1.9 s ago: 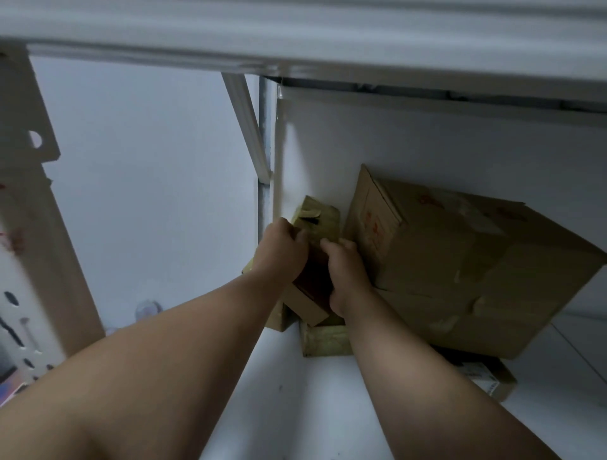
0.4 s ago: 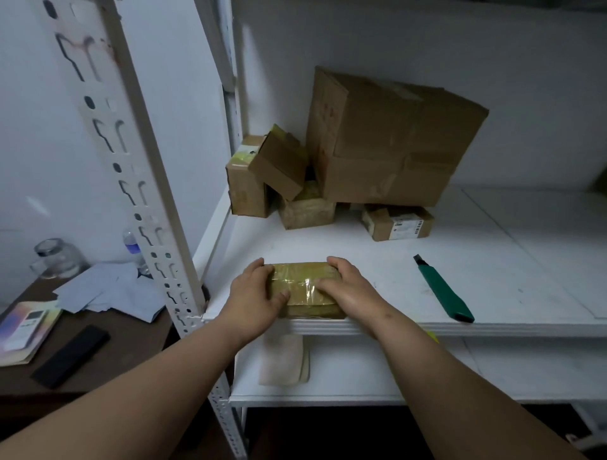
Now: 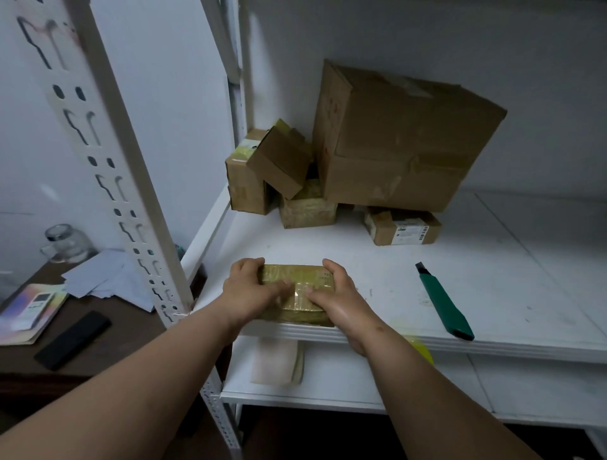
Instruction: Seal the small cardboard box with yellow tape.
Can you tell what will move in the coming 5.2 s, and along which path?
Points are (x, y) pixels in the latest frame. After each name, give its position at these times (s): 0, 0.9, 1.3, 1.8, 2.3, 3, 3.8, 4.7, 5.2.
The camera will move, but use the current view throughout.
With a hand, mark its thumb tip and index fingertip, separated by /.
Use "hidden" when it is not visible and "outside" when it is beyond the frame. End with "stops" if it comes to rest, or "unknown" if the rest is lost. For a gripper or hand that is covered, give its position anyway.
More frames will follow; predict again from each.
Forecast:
yellow tape roll: (420, 352) (420, 352) (420, 352) (418, 368) (417, 385) (432, 386) (457, 350) (297, 347) (257, 377)
left hand: (290, 281)/(264, 260) (300, 288)/(266, 262) (301, 285)/(266, 257) (299, 279)/(266, 254) (365, 312)/(367, 277) (369, 330)/(382, 315) (396, 310)/(411, 313) (305, 268)/(309, 246) (278, 249)/(283, 226)
right hand: (304, 285)/(320, 256) (307, 291)/(321, 260) (307, 289)/(321, 258) (338, 265)/(352, 246) (428, 330)/(442, 334) (408, 339)/(406, 356) (427, 303)/(425, 319) (292, 331)/(288, 309) (261, 324)/(260, 341)

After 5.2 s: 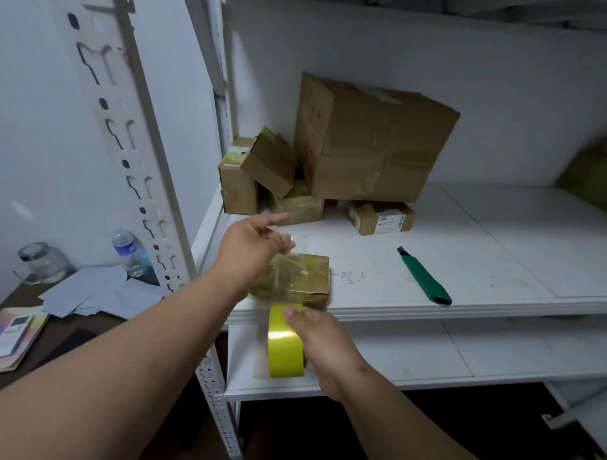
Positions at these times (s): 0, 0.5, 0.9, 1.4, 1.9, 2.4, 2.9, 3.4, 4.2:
small tape-covered cardboard box: (294, 279) (294, 279) (294, 279) (293, 273) (293, 274) (293, 276) (293, 273) (283, 261) (275, 277)
yellow tape roll: (285, 340) (287, 334) (287, 330) (288, 331) (288, 335) (291, 336) (292, 336) (310, 293) (300, 232)
left hand: (285, 237)/(288, 217) (291, 234)/(294, 224) (297, 243)/(300, 232) (297, 246)/(299, 237) (293, 248)/(295, 252) (292, 251)/(303, 255) (292, 297)/(295, 251) (294, 263)/(279, 249) (287, 276)/(291, 256)
right hand: (279, 300)/(274, 321) (290, 314)/(286, 320) (291, 309)/(283, 316) (290, 311)/(283, 318) (289, 314)/(282, 321) (292, 314)/(285, 322) (291, 317)/(287, 321) (307, 294)/(302, 287) (300, 205)/(292, 217)

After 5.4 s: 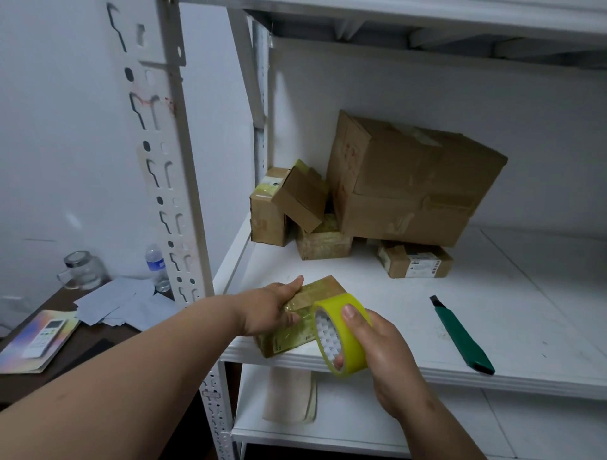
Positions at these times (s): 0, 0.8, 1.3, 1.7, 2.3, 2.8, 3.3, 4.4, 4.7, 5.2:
small tape-covered cardboard box: (299, 313) (303, 312) (302, 311) (301, 308) (300, 309) (286, 323) (300, 320) (296, 312) (308, 300) (301, 295)
yellow tape roll: (340, 334) (335, 334) (335, 335) (334, 332) (334, 333) (318, 299) (310, 283) (338, 299) (325, 267) (313, 247)
left hand: (299, 315)/(301, 274) (307, 325)/(311, 271) (311, 316)/(307, 266) (305, 317)/(313, 277) (302, 306)/(307, 275) (290, 296)/(292, 277) (297, 337)/(284, 287) (300, 297)/(284, 306) (299, 299)/(296, 283) (288, 281)/(287, 272)
right hand: (345, 304)/(330, 317) (334, 295)/(325, 309) (333, 298)/(324, 310) (333, 299)/(323, 309) (332, 305)/(321, 315) (309, 285)/(308, 283) (312, 273)/(303, 282) (346, 294)/(334, 289) (325, 246)/(315, 266) (316, 251)/(313, 261)

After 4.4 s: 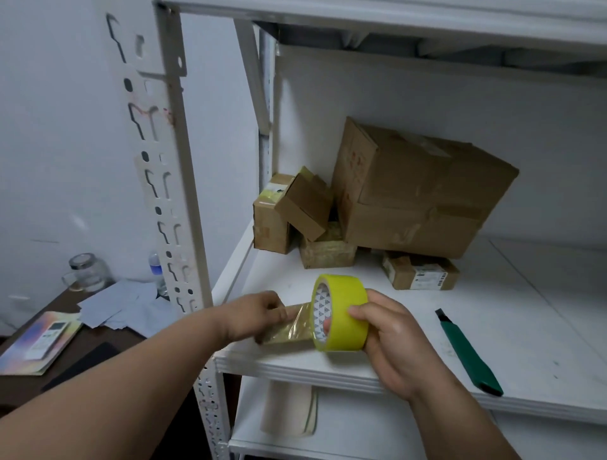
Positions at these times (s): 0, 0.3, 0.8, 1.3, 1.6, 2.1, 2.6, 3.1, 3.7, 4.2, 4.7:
small tape-covered cardboard box: (296, 324) (309, 312) (302, 307) (316, 335) (317, 337) (317, 339) (321, 336) (320, 338) (311, 328) stops
yellow tape roll: (340, 313) (327, 279) (315, 258) (334, 285) (334, 285) (334, 285) (332, 284) (335, 277) (348, 320) (350, 344) (348, 343)
left hand: (301, 310)/(284, 317) (299, 311)/(297, 294) (289, 292)/(288, 282) (303, 302)/(308, 311) (320, 323)/(308, 313) (322, 307)/(305, 312) (322, 343)/(310, 303) (315, 369)/(308, 299) (323, 357)/(301, 290) (326, 363)/(296, 290) (322, 362)/(323, 296)
right hand: (348, 309)/(335, 303) (326, 259)/(316, 278) (317, 262)/(314, 272) (324, 325)/(333, 297) (318, 332)/(333, 298) (332, 303)/(330, 307) (323, 281)/(328, 294) (326, 252)/(323, 265) (346, 304)/(341, 316) (348, 333)/(341, 338) (352, 334)/(335, 342)

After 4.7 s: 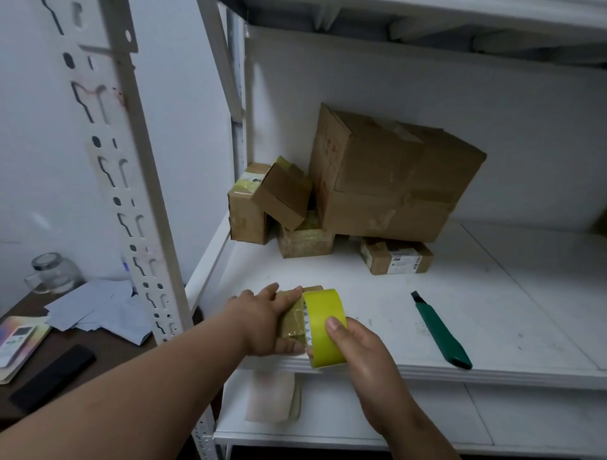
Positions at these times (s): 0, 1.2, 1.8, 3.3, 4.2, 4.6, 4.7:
small tape-covered cardboard box: (293, 318) (291, 314) (292, 308) (288, 297) (284, 302) (285, 299) (290, 298)
yellow tape roll: (324, 328) (337, 338) (344, 332) (323, 323) (306, 273) (323, 305) (328, 334)
left hand: (301, 349)/(301, 284) (287, 350)/(293, 279) (299, 322)/(284, 296) (283, 289)/(287, 262) (289, 316)/(270, 278) stops
right hand: (328, 320)/(312, 328) (332, 322)/(327, 325) (343, 324)/(334, 324) (326, 315)/(316, 318) (311, 256)/(305, 279) (328, 282)/(317, 301) (338, 309)/(325, 324)

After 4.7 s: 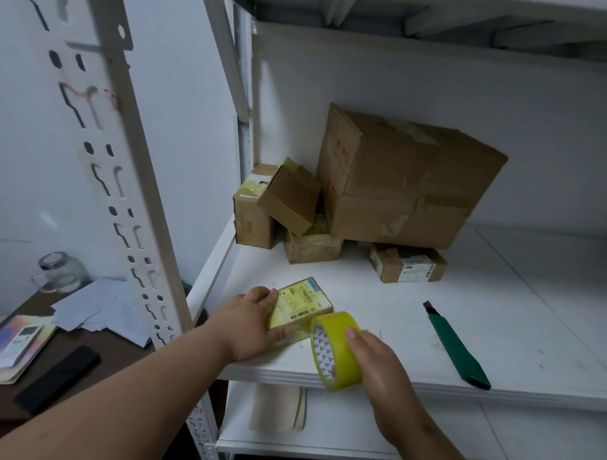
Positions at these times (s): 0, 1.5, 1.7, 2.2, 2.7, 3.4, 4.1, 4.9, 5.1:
small tape-covered cardboard box: (296, 308) (287, 296) (284, 311) (287, 310) (298, 308) (299, 306) (298, 298) (295, 309) (294, 311)
yellow tape roll: (337, 350) (326, 333) (331, 324) (315, 295) (329, 347) (329, 270) (326, 335) (319, 286) (309, 276)
left hand: (292, 326)/(276, 284) (282, 282)/(276, 264) (282, 284)/(282, 293) (298, 333)/(288, 287) (296, 338)/(286, 284) (295, 294)/(290, 272) (286, 296)/(281, 264) (304, 313)/(287, 271) (302, 322)/(279, 273)
right hand: (347, 323)/(333, 339) (328, 324)/(320, 332) (331, 318)/(320, 314) (322, 280)/(304, 296) (327, 321)/(325, 340) (329, 257)/(322, 264) (329, 320)/(321, 325) (321, 268)/(317, 290) (318, 265)/(313, 286)

